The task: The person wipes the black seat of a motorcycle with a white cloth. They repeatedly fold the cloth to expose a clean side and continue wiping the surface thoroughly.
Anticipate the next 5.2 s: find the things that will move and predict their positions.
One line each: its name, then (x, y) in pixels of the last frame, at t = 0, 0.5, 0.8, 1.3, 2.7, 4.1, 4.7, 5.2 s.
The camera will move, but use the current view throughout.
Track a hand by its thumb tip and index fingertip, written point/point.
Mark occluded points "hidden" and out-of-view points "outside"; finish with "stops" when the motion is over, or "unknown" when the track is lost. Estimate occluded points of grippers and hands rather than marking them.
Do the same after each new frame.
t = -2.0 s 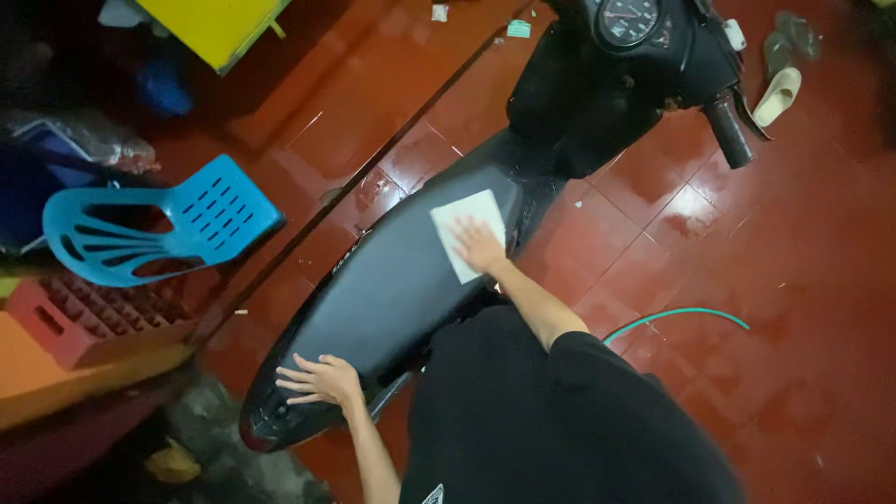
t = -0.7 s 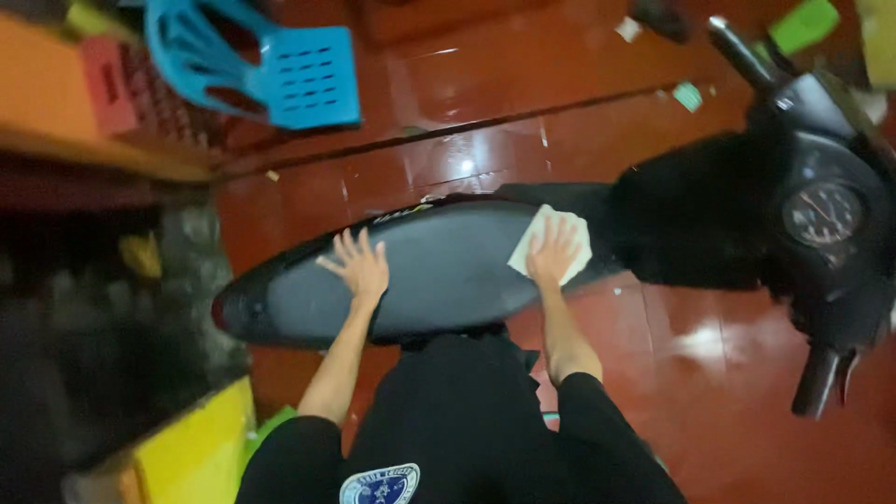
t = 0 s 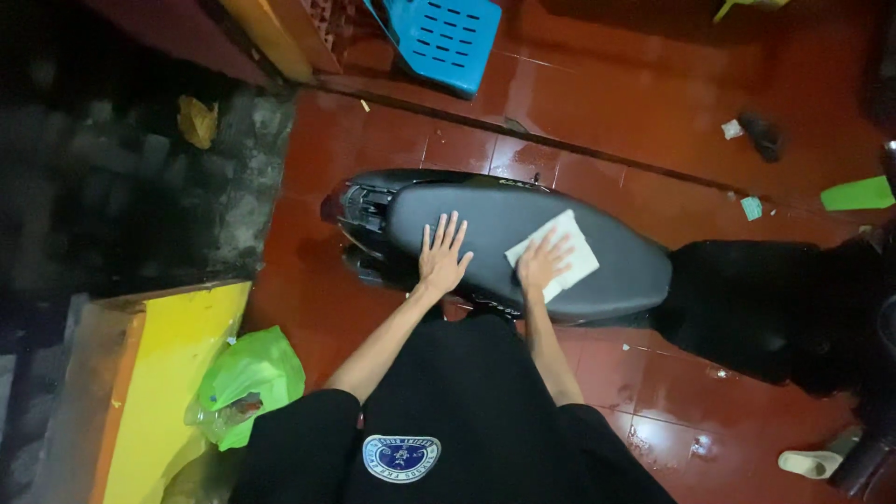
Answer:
white cloth: (553, 256) (484, 251) (533, 253) (602, 289) (461, 228) (462, 250) (542, 248) (580, 283)
left hand: (471, 252)/(466, 221) (448, 245)/(429, 220) (442, 247)/(424, 225) (435, 264)/(411, 239) (424, 288)/(383, 273) (562, 271)/(586, 253) (461, 275)/(443, 245) (397, 261)/(380, 232)
right hand: (532, 240)/(552, 228) (459, 258)/(460, 232) (508, 257)/(513, 234) (586, 270)/(604, 258) (435, 227)/(452, 203) (437, 283)/(435, 253) (515, 254)/(529, 231) (551, 279)/(574, 262)

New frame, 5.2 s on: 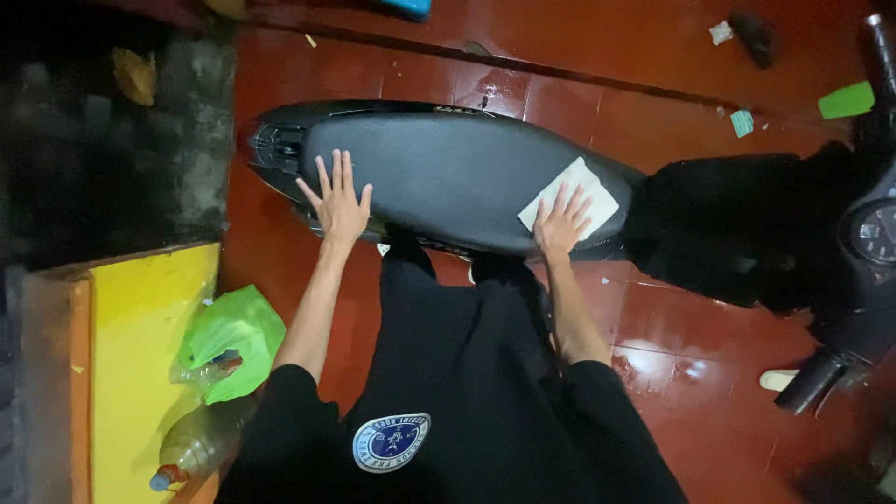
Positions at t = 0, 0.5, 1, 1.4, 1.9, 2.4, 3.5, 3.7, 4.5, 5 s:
white cloth: (570, 204) (504, 211) (511, 207) (515, 206) (453, 220) (447, 200) (597, 225) (567, 201) (519, 247) (500, 237)
left hand: (370, 186)/(348, 153) (476, 171)/(442, 130) (534, 280)/(539, 251) (559, 278)/(570, 244) (591, 267)/(607, 231) (571, 311)/(594, 283) (376, 184)/(360, 145) (409, 185)/(393, 122) (514, 263)/(499, 228) (488, 233)/(490, 228)
right hand: (539, 201)/(564, 182) (473, 227)/(485, 207) (481, 213)/(495, 190) (481, 219)/(493, 191) (416, 238)/(414, 211) (408, 205)/(408, 178) (572, 207)/(588, 190) (534, 205)/(544, 178) (520, 269)/(504, 249) (466, 258)/(486, 218)

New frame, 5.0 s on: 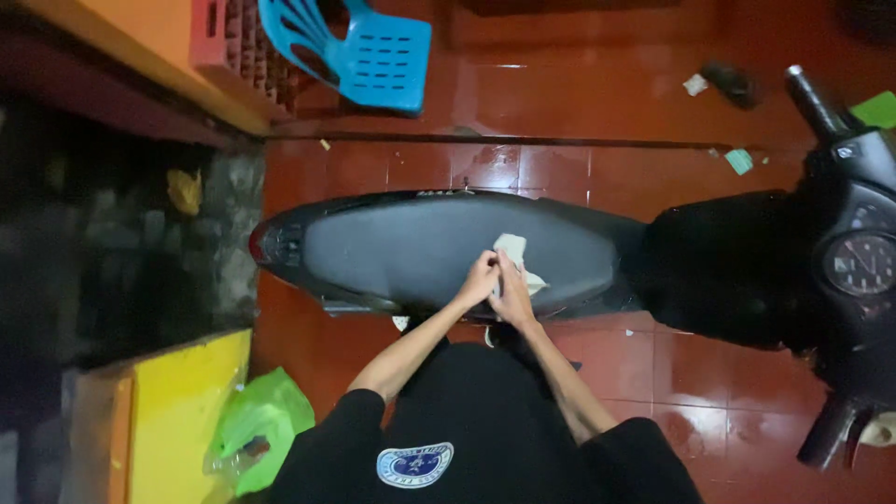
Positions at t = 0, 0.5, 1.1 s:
white cloth: (514, 266) (454, 252) (383, 231)
left hand: (502, 265)/(503, 259) (437, 238)/(433, 222) (349, 251)/(331, 242)
right hand: (485, 291)/(496, 250) (452, 260)/(449, 234) (371, 259)/(353, 235)

